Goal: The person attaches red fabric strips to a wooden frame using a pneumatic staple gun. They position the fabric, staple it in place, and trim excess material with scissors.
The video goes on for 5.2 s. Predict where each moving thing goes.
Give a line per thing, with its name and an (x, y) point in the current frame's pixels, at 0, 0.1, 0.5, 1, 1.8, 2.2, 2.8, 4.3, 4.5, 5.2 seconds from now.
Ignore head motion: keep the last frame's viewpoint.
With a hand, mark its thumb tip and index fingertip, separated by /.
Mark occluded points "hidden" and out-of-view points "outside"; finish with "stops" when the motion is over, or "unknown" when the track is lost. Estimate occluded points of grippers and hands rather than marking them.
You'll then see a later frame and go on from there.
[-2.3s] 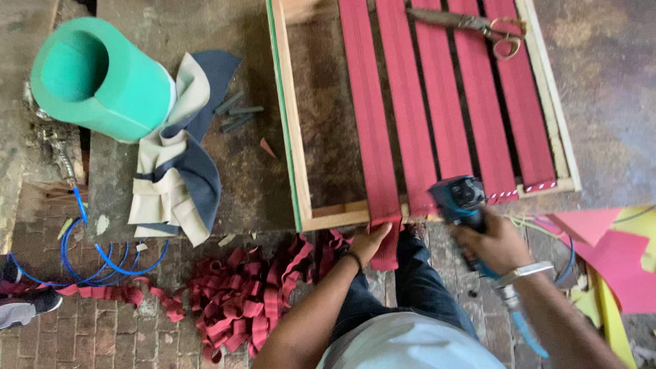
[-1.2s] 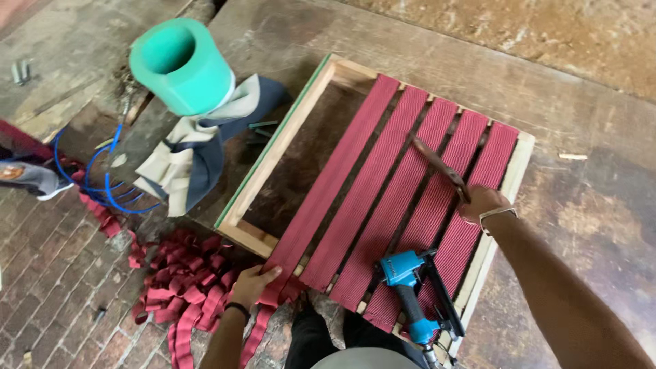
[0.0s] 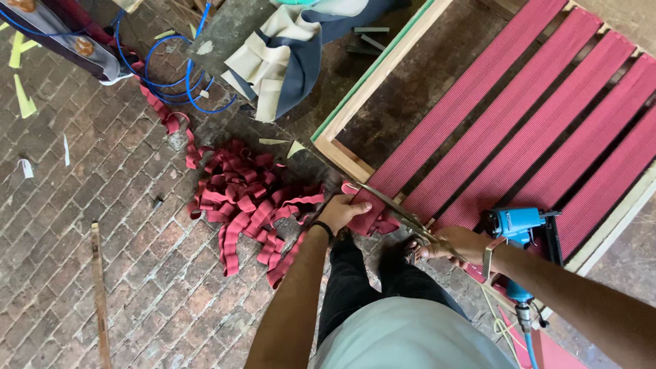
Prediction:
blue pneumatic staple gun: (523, 244) (523, 244) (523, 244) (523, 244) (523, 244) (523, 244) (523, 244) (523, 244) (523, 244) (557, 209)
large brass-handled scissors: (408, 220) (408, 219) (408, 214) (396, 203) (442, 160) (592, 116) (609, 123) stops
red webbing strip: (366, 218) (364, 218) (366, 217) (364, 214) (362, 204) (412, 121) (455, 51) (480, 36) (482, 34) (470, 46)
left hand: (369, 205)/(369, 203) (369, 205)/(370, 203) (369, 205)/(369, 201) (368, 201)/(369, 198) (358, 194)/(365, 194) (427, 80)/(424, 91) outside outside outside outside
right hand: (420, 253)/(432, 258) (423, 256)/(438, 259) (423, 249)/(430, 255) (405, 237)/(417, 242) (448, 197)/(450, 201) (565, 145)/(576, 162) (562, 16)/(570, 11) outside outside (527, 224)/(540, 233)

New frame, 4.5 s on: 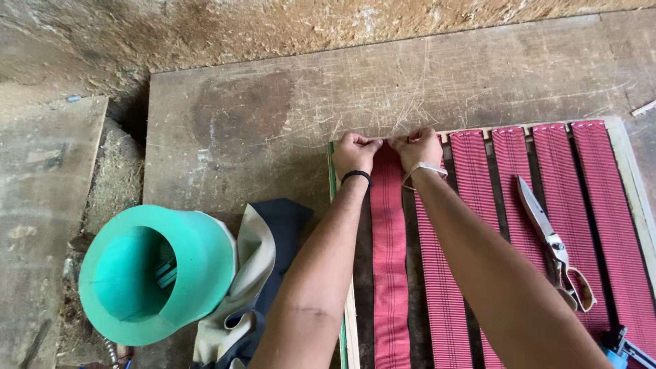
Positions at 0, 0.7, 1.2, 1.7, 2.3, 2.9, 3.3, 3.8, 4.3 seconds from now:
blue pneumatic staple gun: (621, 353) outside (494, 283) (425, 163) (417, 160) (404, 162) (421, 167) (514, 338) outside
red webbing strip: (388, 256) (388, 270) (385, 269) (390, 262) (393, 263) (396, 268) (404, 271) (392, 272) (415, 339)
left hand: (377, 142)/(364, 145) (385, 147)/(372, 148) (384, 149)/(373, 149) (380, 147)/(370, 147) (376, 146)/(366, 145) (376, 161)/(366, 154) (375, 165)/(369, 160) (386, 175)/(369, 167) (430, 347)/(446, 347)
right hand: (390, 145)/(413, 142) outside (481, 304)/(493, 289) (410, 170)/(414, 174) (402, 167)/(405, 172) (390, 167)/(394, 172) (401, 173)/(408, 180) (501, 358)/(513, 317) outside

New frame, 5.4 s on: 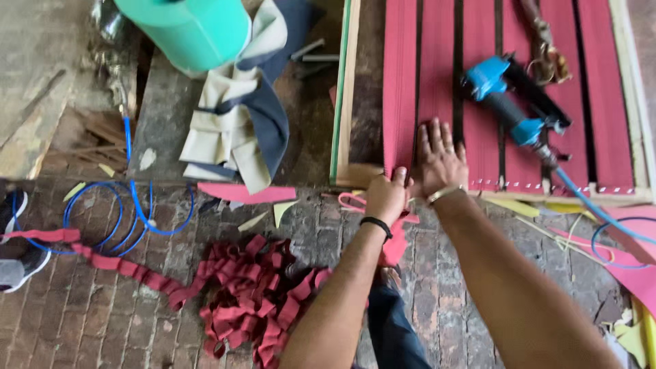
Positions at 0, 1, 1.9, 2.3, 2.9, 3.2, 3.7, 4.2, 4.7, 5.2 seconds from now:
blue pneumatic staple gun: (509, 100) (509, 100) (519, 203) (466, 241) (443, 232) (434, 232) (467, 238) (628, 161) outside outside
red webbing strip: (400, 87) (381, 102) (404, 82) (411, 83) (418, 92) (420, 96) (431, 93) (418, 75) (413, 75) (415, 88)
left hand: (405, 164)/(411, 186) (388, 200)/(381, 208) (394, 221)/(374, 230) (408, 223)/(393, 229) (420, 228)/(410, 232) (418, 227)/(414, 229) (429, 228)/(420, 222) (419, 227)/(426, 233) (399, 239)/(393, 238) (415, 241)/(408, 238)
right hand: (408, 175)/(422, 123) (404, 206)/(422, 140) (498, 221)/(503, 212) (445, 258)/(450, 274) (427, 253)/(428, 252) (422, 251)/(427, 256) (439, 255)/(450, 272) (609, 203)/(633, 165) (591, 111)/(594, 94) (546, 109)/(533, 94)

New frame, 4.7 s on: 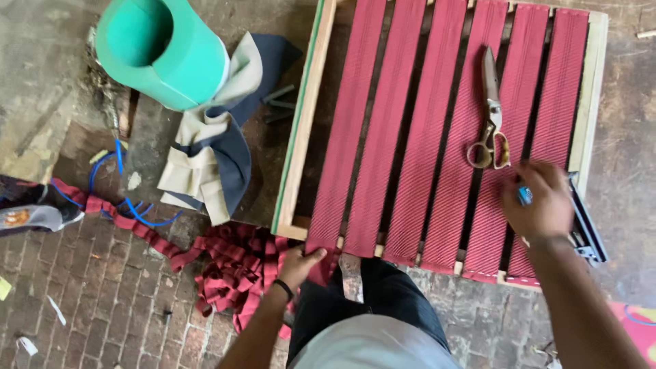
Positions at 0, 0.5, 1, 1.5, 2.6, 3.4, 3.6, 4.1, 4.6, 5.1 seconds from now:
blue pneumatic staple gun: (564, 217) (564, 217) (564, 217) (564, 217) (564, 217) (564, 217) (564, 217) (564, 217) (549, 204) (398, 310)
large brass-handled scissors: (493, 113) (499, 101) (480, 199) (376, 263) (335, 260) (326, 251) (294, 222) (235, 136) (246, 127) (246, 127)
red webbing strip: (346, 123) (329, 147) (324, 152) (321, 156) (310, 152) (320, 142) stops
long red webbing with tangled length: (238, 272) (238, 272) (238, 272) (238, 272) (238, 272) (348, 272) (349, 271) (237, 233) stops
left hand: (323, 252)/(324, 248) (330, 259)/(331, 252) (334, 262)/(335, 256) (334, 261)/(336, 255) (334, 260)/(335, 254) (324, 271)/(330, 271) (316, 264)/(316, 265) (315, 254)/(317, 247) (315, 249)/(310, 236) (320, 246)/(311, 238)
right hand: (509, 185)/(519, 170) (496, 162)/(490, 143) (499, 241)/(511, 259) (414, 271)/(428, 272) (381, 278)/(400, 269) (366, 260)/(384, 264) (329, 237)/(347, 243) (260, 176)/(263, 161) (521, 222)/(567, 208) (394, 312)/(407, 314)

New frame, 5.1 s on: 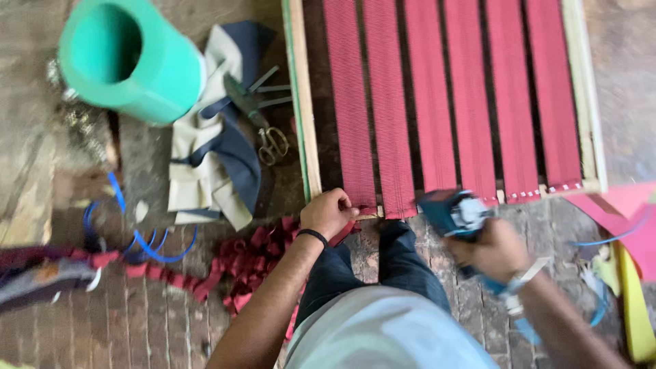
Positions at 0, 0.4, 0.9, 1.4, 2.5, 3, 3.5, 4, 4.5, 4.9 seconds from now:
blue pneumatic staple gun: (463, 228) (400, 245) (368, 248) (366, 244) (430, 250) (419, 243) (479, 270) (474, 258) (469, 246) (451, 248)
left hand: (357, 211)/(346, 207) (367, 206)/(358, 202) (330, 200)/(326, 195) (327, 215)/(324, 208) (389, 209)/(382, 205) (364, 208)/(361, 203) (414, 231)/(410, 210) (423, 208)/(417, 206) (421, 209)/(415, 205) (399, 206)/(398, 201)
right hand: (452, 240)/(461, 238) (396, 242)/(403, 259) (372, 239)/(381, 253) (366, 250)/(377, 261) (417, 242)/(425, 261) (406, 242)/(416, 258) (455, 267)/(456, 269) (452, 254)/(459, 271) (449, 243)/(458, 263) (434, 243)/(444, 260)

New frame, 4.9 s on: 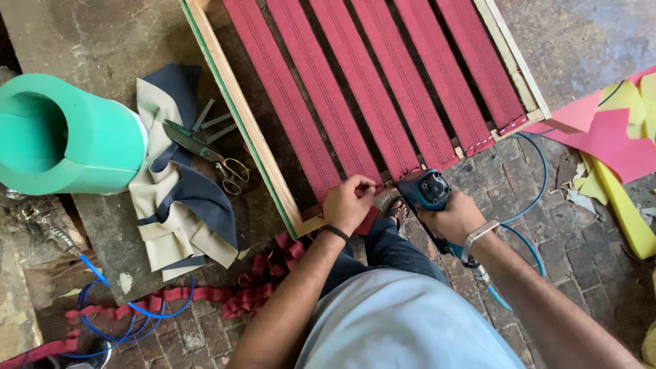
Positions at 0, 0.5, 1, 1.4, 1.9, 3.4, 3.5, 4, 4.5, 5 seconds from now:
blue pneumatic staple gun: (433, 205) (491, 215) (479, 200) (478, 184) (461, 192) (509, 173) (506, 174) (515, 179) (514, 198) (473, 151)
long red webbing with tangled length: (261, 279) (261, 279) (261, 279) (261, 279) (261, 279) (261, 279) (261, 279) (337, 239) (306, 222) (327, 142)
left hand: (375, 187)/(373, 182) (424, 201)/(416, 186) (427, 170)/(416, 165) (421, 165)/(417, 163) (412, 171)/(407, 167) (453, 150)/(446, 147) (441, 153)/(435, 149) (345, 199)/(336, 190) (328, 174)/(326, 172) (304, 13)/outside
right hand: (421, 209)/(436, 222) (474, 218)/(479, 225) (463, 206)/(472, 216) (461, 191)/(471, 202) (452, 197)/(465, 208) (498, 178)/(507, 185) (495, 177)/(504, 185) (493, 184)/(501, 192) (497, 208)/(497, 192) (472, 167)/(457, 146)

